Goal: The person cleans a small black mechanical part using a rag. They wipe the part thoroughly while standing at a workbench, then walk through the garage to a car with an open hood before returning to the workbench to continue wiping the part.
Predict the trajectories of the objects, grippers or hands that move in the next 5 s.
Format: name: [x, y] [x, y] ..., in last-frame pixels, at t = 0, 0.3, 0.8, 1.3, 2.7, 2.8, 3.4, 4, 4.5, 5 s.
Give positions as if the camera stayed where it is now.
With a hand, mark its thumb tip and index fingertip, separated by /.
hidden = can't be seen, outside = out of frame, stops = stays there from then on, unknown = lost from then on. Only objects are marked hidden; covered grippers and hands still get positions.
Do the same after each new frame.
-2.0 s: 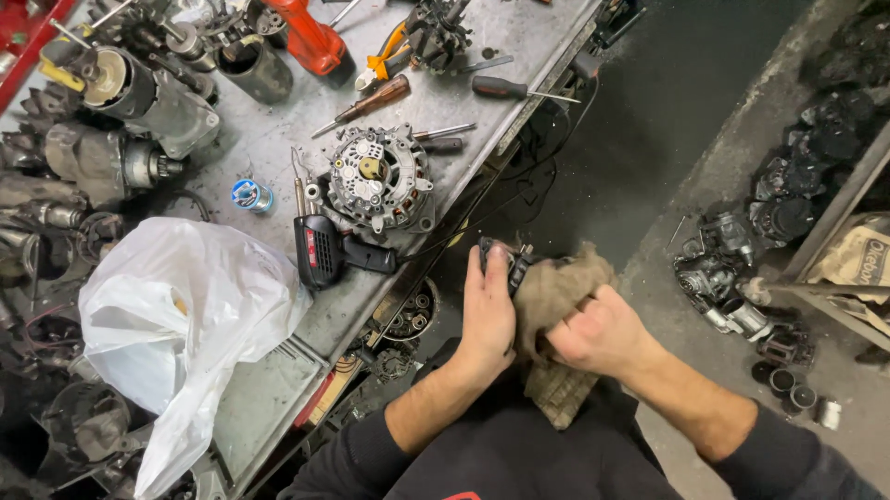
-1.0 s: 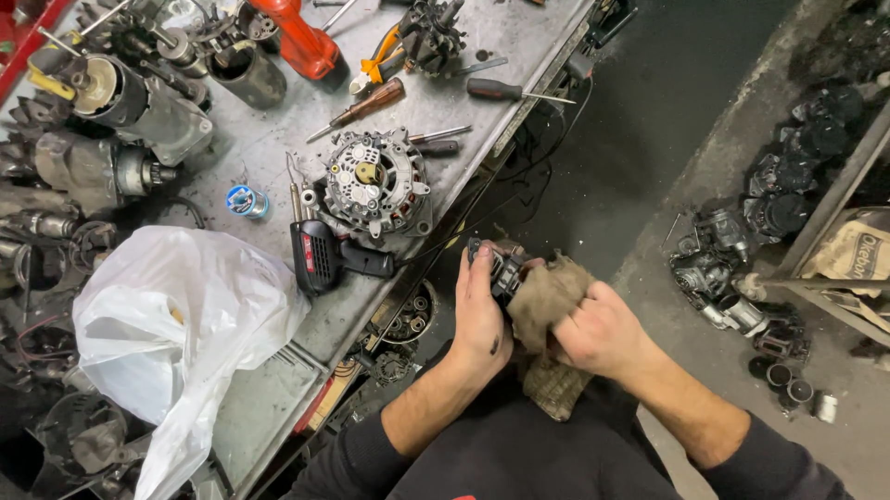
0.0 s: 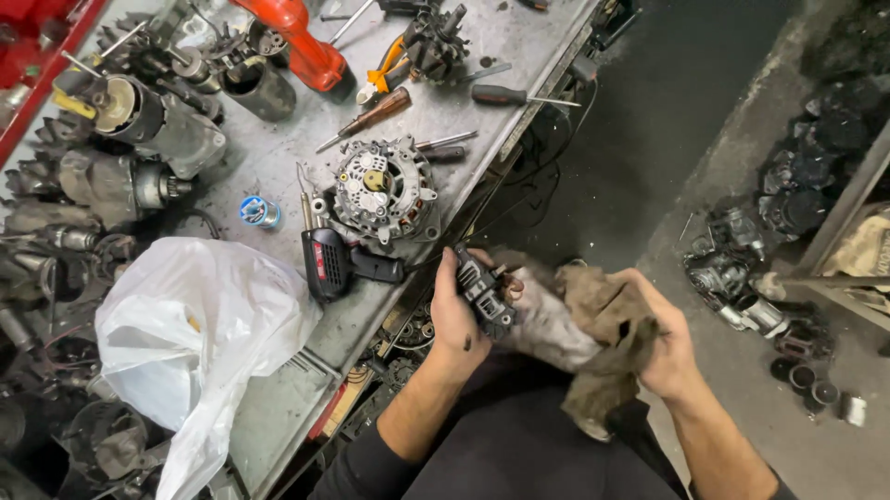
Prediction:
small black voltage regulator: [481, 293] [485, 300] [504, 318] [489, 318] [523, 305] [528, 303] [593, 327] outside outside outside
dirty brown rag: [591, 333] [580, 330] [565, 349] [588, 324] [585, 371] [589, 370] [646, 395] outside outside outside
left hand: [444, 251]/[483, 261] [457, 252]/[489, 266] [490, 267]/[511, 289] [459, 253]/[517, 290] [495, 284]/[524, 324] [486, 280]/[524, 326] [556, 290]/[611, 308] outside outside outside
right hand: [631, 322]/[611, 285] [610, 318]/[613, 284] [545, 316]/[532, 295] [585, 312]/[570, 261] [559, 319]/[559, 284] [565, 342]/[555, 287] [637, 343]/[633, 340] outside/[833, 456] outside outside

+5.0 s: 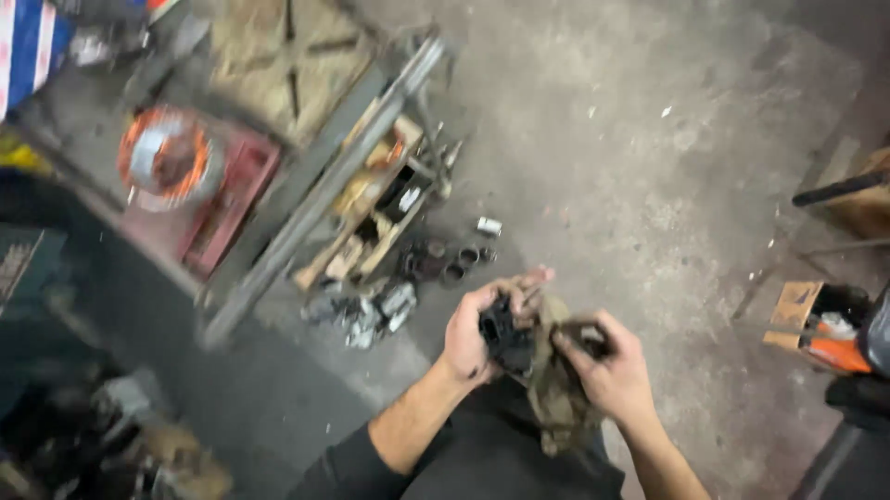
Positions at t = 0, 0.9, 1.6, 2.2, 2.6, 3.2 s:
small black voltage regulator: [506, 333] outside outside outside outside outside
dirty brown rag: [562, 381] outside outside outside outside outside
left hand: [490, 289]/[511, 304] outside outside outside outside outside
right hand: [559, 340]/[566, 330] outside outside outside outside outside

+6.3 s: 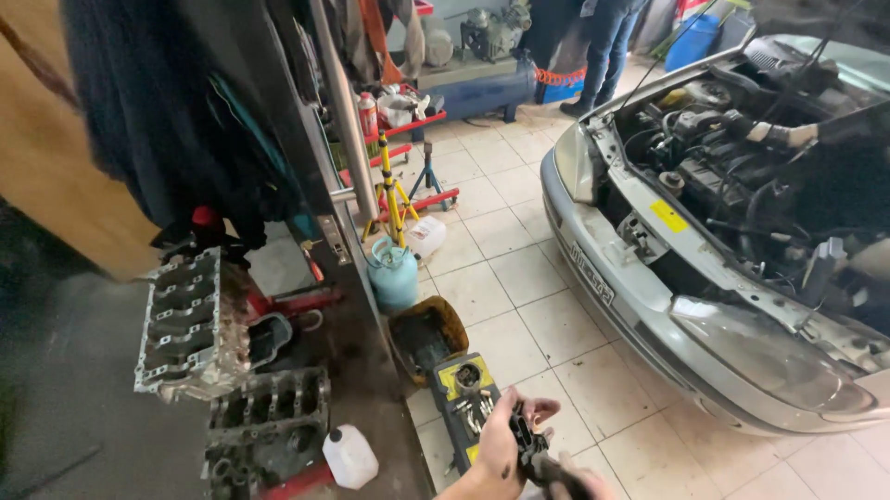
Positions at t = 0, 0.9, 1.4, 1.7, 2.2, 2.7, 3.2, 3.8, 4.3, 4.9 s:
small black voltage regulator: [527, 440] [569, 442] [459, 435] outside outside outside hidden hidden hidden hidden
dirty brown rag: [562, 483] [635, 489] outside outside outside outside outside hidden hidden hidden
left hand: [510, 389]/[524, 415] [554, 388]/[561, 406] [431, 401]/[444, 415] outside outside outside unknown
right hand: [534, 496]/[543, 484] [598, 486]/[604, 470] [501, 455]/[504, 440] unknown

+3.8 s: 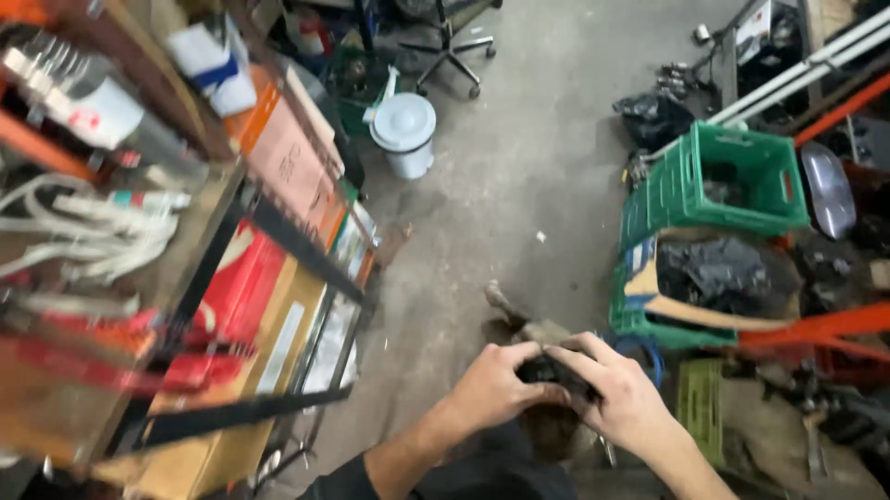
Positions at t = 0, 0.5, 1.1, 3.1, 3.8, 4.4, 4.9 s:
small black voltage regulator: [540, 369] [566, 152] hidden outside outside outside outside
dirty brown rag: [548, 378] [582, 183] [575, 34] outside outside outside outside
left hand: [567, 396]/[557, 358] [592, 154]/[575, 155] [569, 9]/[575, 19] outside outside outside outside
right hand: [563, 385]/[552, 342] [584, 169]/[574, 143] [575, 35]/[592, 25] outside outside outside outside

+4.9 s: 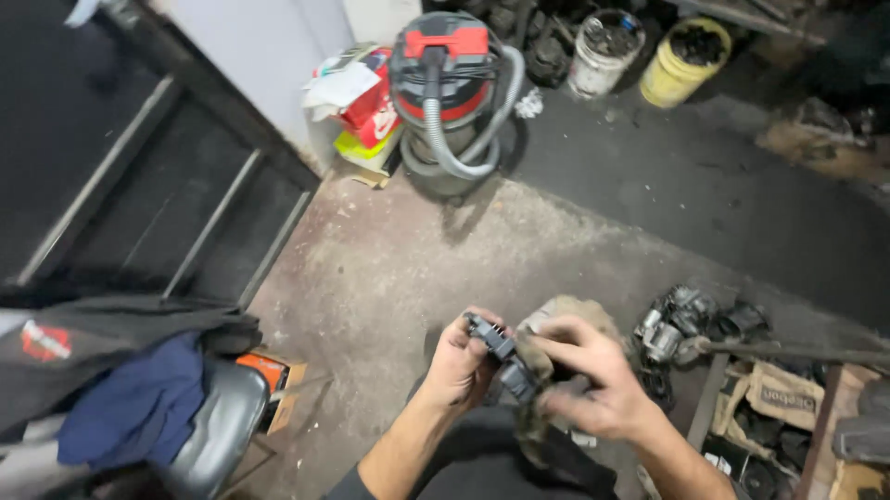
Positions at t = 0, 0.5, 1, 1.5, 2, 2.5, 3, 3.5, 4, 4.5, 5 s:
small black voltage regulator: [502, 357] [549, 159] [625, 114] outside outside outside outside outside outside outside outside
dirty brown rag: [553, 361] [569, 173] [661, 47] outside outside outside outside outside outside outside outside
left hand: [469, 344]/[491, 321] [535, 139]/[555, 142] [628, 104]/[645, 94] outside outside outside outside outside outside outside outside
right hand: [544, 396]/[540, 339] [561, 196]/[578, 167] [668, 90]/[663, 54] outside outside outside outside outside outside outside outside

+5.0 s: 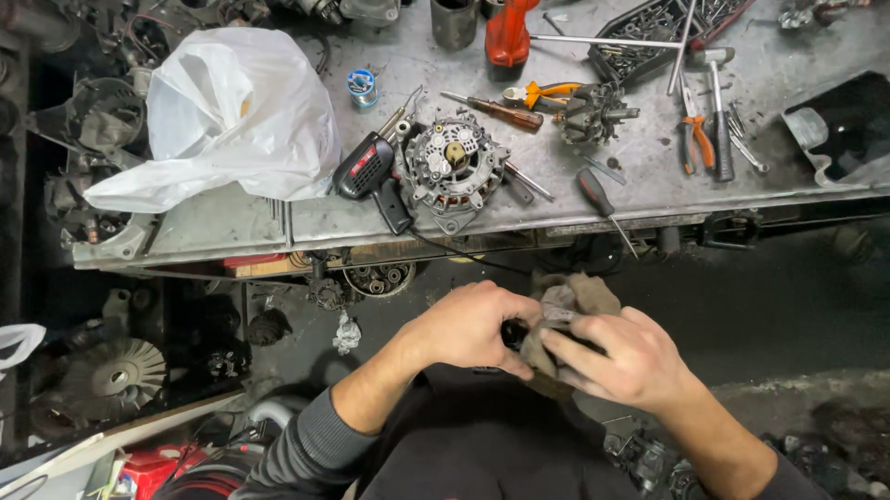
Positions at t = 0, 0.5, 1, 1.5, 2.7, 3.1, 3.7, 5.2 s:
small black voltage regulator: [515, 333] [524, 282] [543, 251] [531, 263] [521, 286] [537, 271] [566, 304] [515, 306]
dirty brown rag: [565, 322] [570, 305] [534, 288] [534, 317] [550, 317] [543, 311] [594, 312] [562, 321]
left hand: [527, 376]/[536, 329] [508, 305]/[523, 261] [519, 287]/[541, 236] [517, 291]/[529, 242] [506, 316]/[526, 268] [520, 311]/[534, 261] [546, 330]/[571, 278] [528, 299]/[534, 303]
right hand: [561, 365]/[547, 336] [543, 299]/[575, 288] [524, 297]/[536, 264] [553, 333]/[553, 291] [536, 328]/[549, 299] [524, 308]/[540, 281] [567, 339]/[581, 315] [575, 365]/[529, 308]

